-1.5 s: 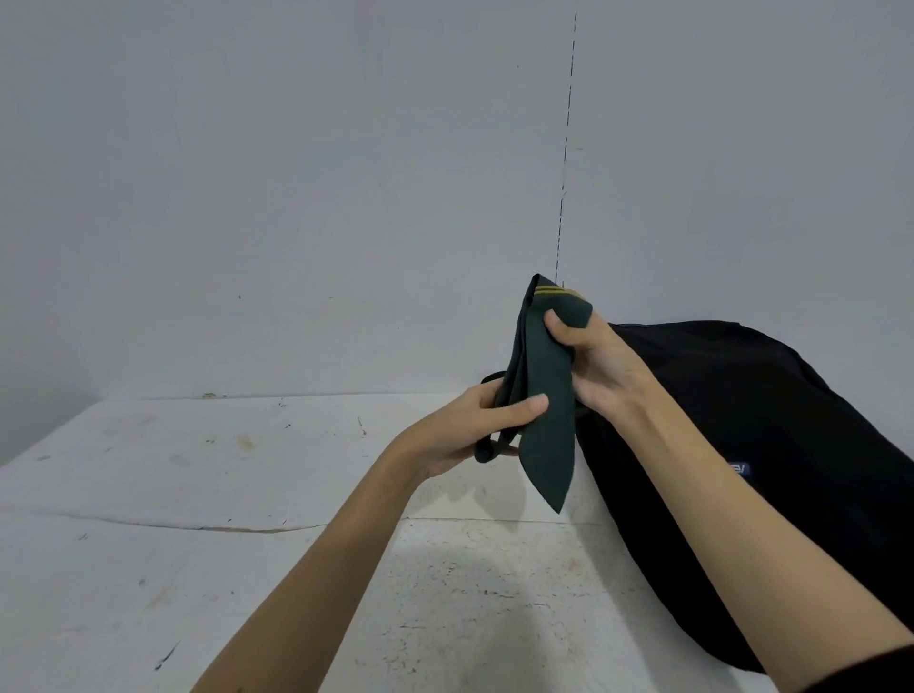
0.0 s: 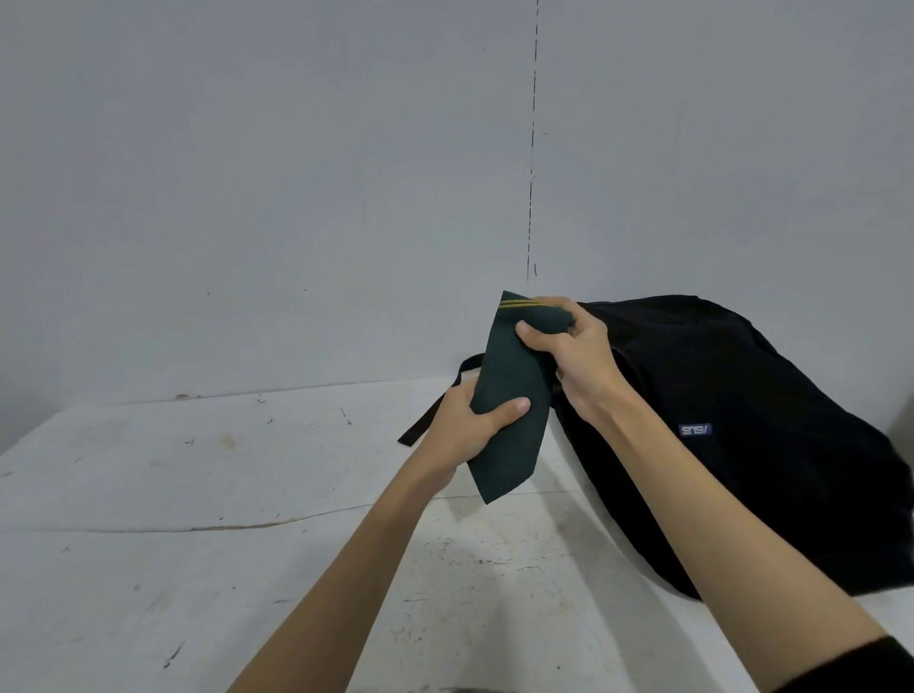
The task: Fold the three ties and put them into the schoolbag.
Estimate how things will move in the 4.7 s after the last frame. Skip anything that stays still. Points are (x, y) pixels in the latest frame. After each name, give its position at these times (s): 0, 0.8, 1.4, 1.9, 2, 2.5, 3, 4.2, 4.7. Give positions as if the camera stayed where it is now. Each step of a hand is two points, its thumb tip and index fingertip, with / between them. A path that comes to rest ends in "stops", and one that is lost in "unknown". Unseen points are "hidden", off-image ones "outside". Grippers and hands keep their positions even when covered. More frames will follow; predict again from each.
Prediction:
dark green folded tie: (513, 394) (557, 407) (617, 374) (627, 345) (626, 345) (631, 350) (636, 355) (523, 369) (523, 369)
black schoolbag: (728, 440) (730, 448) (847, 423) (836, 372) (837, 370) (836, 373) (814, 394) (670, 415) (410, 485)
left hand: (527, 395)/(521, 383) (569, 403)/(542, 362) (610, 367)/(604, 352) (612, 326)/(622, 324) (607, 332)/(621, 321) (618, 359)/(593, 341) (602, 348)/(579, 377) (483, 381)/(480, 380) (304, 419)/(286, 434)
right hand: (516, 327)/(522, 306) (672, 358)/(661, 347) (677, 357)/(670, 345) (672, 356)/(667, 343) (671, 356)/(669, 344) (668, 361)/(664, 348) (659, 363)/(662, 347) (545, 367)/(561, 363) (336, 443)/(359, 430)

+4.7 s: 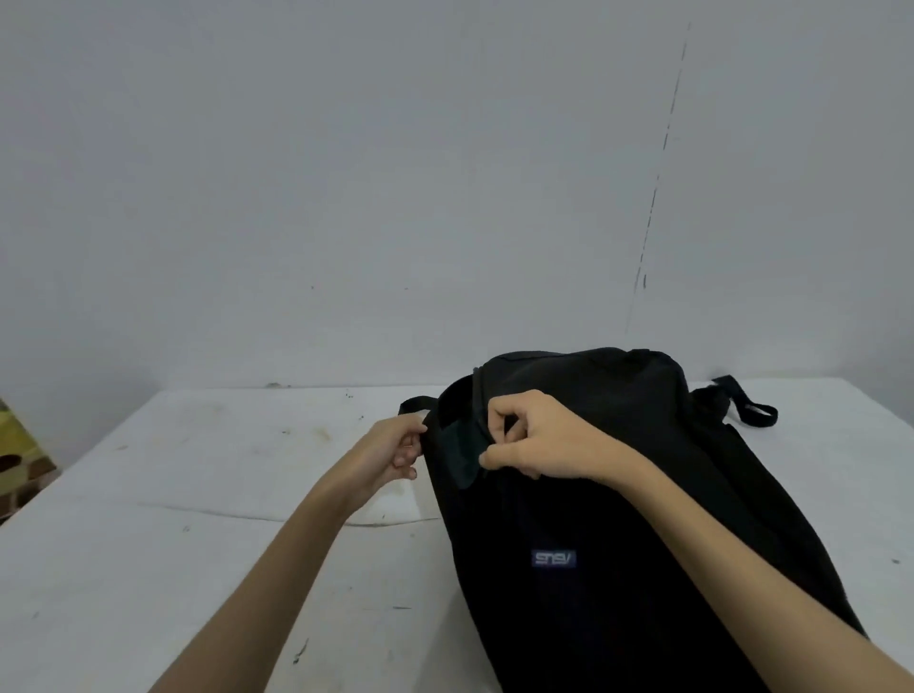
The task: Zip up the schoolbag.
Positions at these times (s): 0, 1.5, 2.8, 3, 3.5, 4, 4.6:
black schoolbag: (628, 526) (589, 467) (664, 595) (668, 601) (713, 493) (582, 324) (553, 313)
left hand: (426, 425)/(414, 441) (454, 400)/(449, 404) outside outside (513, 224)/(492, 266) (484, 143)/(473, 164) (517, 189)/(481, 218)
right hand: (478, 457)/(507, 447) (481, 388)/(457, 395) outside/(775, 623) outside/(808, 674) (900, 249)/(870, 227) (655, 161)/(644, 162) (584, 195)/(612, 198)

